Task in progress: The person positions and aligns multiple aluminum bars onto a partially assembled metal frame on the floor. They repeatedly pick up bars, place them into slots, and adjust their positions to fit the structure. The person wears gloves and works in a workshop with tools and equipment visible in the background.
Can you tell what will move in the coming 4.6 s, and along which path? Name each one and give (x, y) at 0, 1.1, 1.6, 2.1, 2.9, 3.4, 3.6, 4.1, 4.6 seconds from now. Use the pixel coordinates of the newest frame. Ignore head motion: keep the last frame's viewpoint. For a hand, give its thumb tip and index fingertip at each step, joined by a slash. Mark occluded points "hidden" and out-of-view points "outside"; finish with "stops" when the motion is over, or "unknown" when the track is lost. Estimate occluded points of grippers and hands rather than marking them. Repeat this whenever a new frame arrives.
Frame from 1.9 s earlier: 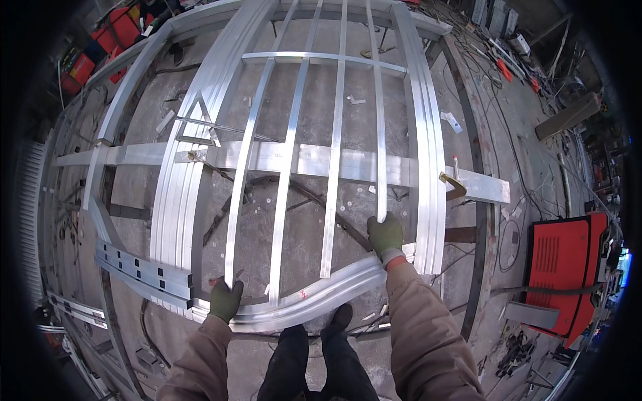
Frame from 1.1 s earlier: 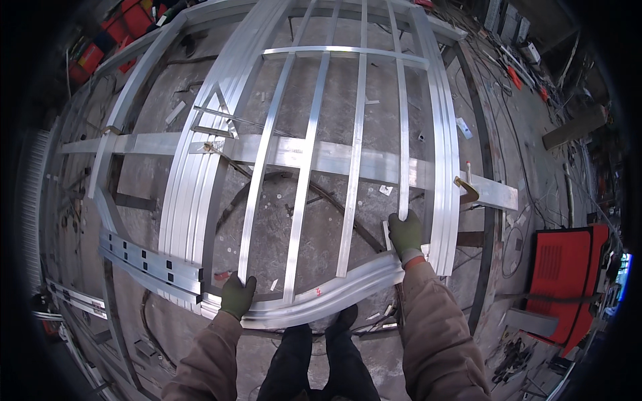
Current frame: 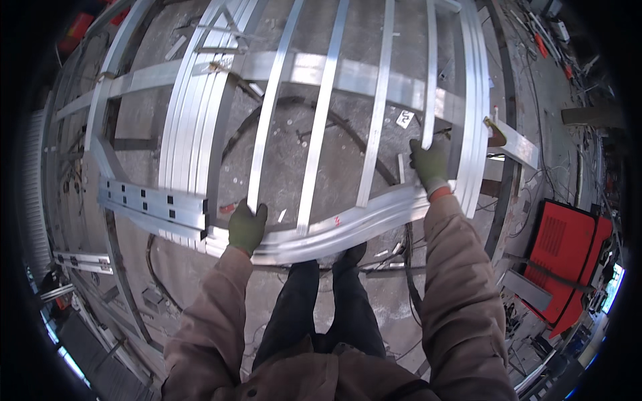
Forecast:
aluminum bar grille with crosspiece: (330, 65) (324, 79) (328, 67) (330, 53) (336, 49) (339, 30) (332, 33) (333, 19) (337, 19)
long aluminum square bar: (385, 62) (376, 80) (378, 67) (378, 50) (380, 44) (387, 32) (382, 35) (385, 21) (385, 22)
left hand: (261, 208)/(249, 204) (264, 203)/(251, 205) (266, 203)/(253, 206) (265, 203)/(254, 199) (268, 206)/(259, 210) (261, 225)/(249, 229) (256, 234)/(247, 236) (261, 210)/(253, 216) (265, 207)/(258, 213)
right hand: (407, 139)/(410, 144) (358, 171)/(368, 164) (355, 172)/(372, 161) (379, 252)/(401, 231) (355, 162)/(357, 165) (352, 182)/(354, 185) (345, 191)/(348, 196) (351, 166)/(353, 169) (354, 162)/(358, 162)

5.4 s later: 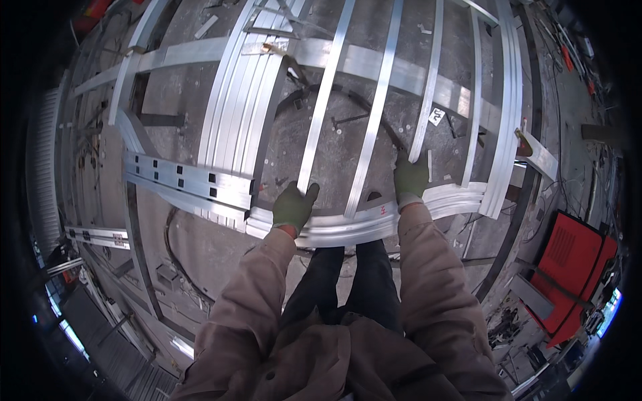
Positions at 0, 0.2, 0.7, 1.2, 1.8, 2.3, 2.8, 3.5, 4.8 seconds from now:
aluminum bar grille with crosspiece: (390, 45) (395, 53) (389, 62) (390, 61) (398, 26) (396, 33) (398, 47) (388, 59) (390, 43)
long aluminum square bar: (436, 48) (439, 57) (433, 66) (438, 64) (442, 38) (442, 41) (440, 50) (435, 58) (434, 50)
right hand: (403, 151)/(408, 153) (403, 152)/(409, 155) (403, 141)/(404, 148) (408, 142)/(410, 150) (407, 144)/(408, 146) (408, 142)/(412, 151) (410, 140)/(411, 147) (411, 140)/(414, 146) (409, 145)/(409, 152)

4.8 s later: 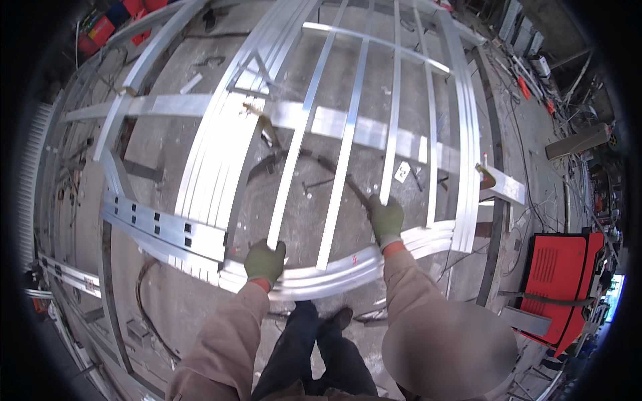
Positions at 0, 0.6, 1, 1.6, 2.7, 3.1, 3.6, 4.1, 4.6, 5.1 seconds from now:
aluminum bar grille with crosspiece: (355, 100) (360, 89) (359, 103) (355, 112) (354, 111) (359, 86) (361, 87) (355, 112) (354, 117) (361, 92)
long aluminum square bar: (395, 102) (400, 93) (399, 108) (398, 115) (396, 114) (399, 92) (400, 93) (396, 112) (395, 116) (400, 98)

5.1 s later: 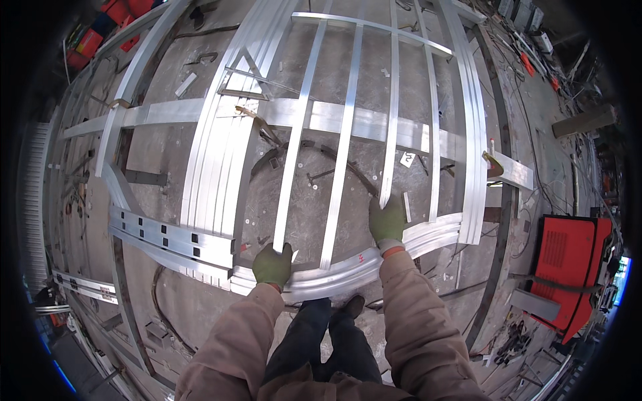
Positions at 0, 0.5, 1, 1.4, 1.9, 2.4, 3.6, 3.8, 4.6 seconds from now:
aluminum bar grille with crosspiece: (352, 85) (347, 84) (350, 85) (346, 90) (349, 90) (348, 94) (336, 89) (345, 97) (337, 124)
long aluminum square bar: (394, 88) (392, 90) (396, 102) (394, 116) (394, 138) (384, 238) (521, 176) (520, 158) (508, 137)
right hand: (374, 198)/(384, 198) (371, 209)/(383, 217) (375, 231)/(388, 242) (366, 262)/(380, 271) (352, 328)/(364, 338) outside (461, 296)/(454, 307) (484, 261)/(478, 273) (491, 221)/(498, 224)

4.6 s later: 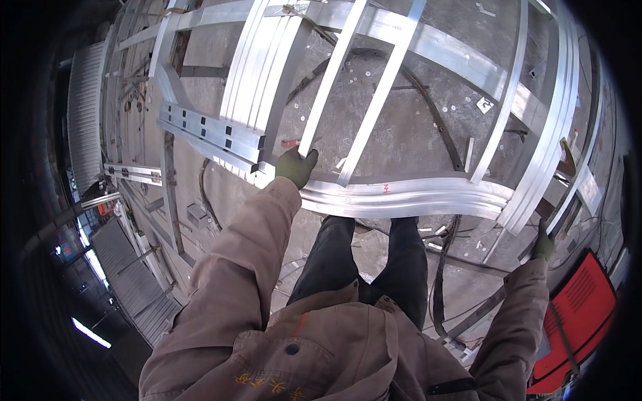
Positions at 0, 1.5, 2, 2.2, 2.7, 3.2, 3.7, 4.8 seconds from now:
aluminum bar grille with crosspiece: (405, 38) (404, 9) (406, 24) outside (389, 6) (352, 77) stops
long aluminum square bar: (594, 140) (594, 123) stops
left hand: (316, 153)/(306, 156) (321, 155)/(312, 156) (324, 153)/(319, 156) (324, 154)/(314, 153) (299, 145)/(304, 142) (239, 137)/(269, 150) (345, 328)/(351, 333) (302, 344)/(313, 342)
right hand: (543, 218)/(548, 225) (354, 150)/(374, 147) (359, 144)/(378, 143) (355, 145)/(376, 143) (347, 119)/(355, 123) (397, 112)/(391, 126) (333, 220)/(349, 222) (219, 315)/(224, 310)

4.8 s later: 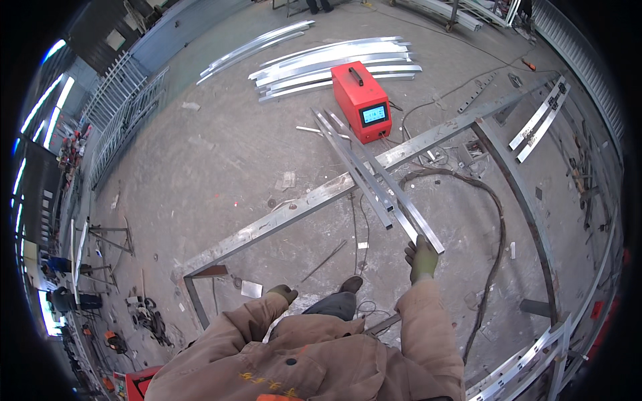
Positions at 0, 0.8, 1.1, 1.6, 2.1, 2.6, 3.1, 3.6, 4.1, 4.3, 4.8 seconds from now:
long aluminum square bar: (386, 180) (448, 367) outside outside outside outside outside outside stops
left hand: (298, 292)/(290, 292) (402, 224)/(410, 213) (395, 363)/(406, 354) (385, 397)/(393, 385) outside outside outside outside outside outside outside
right hand: (422, 234)/(417, 237) outside outside outside outside outside outside outside outside outside outside

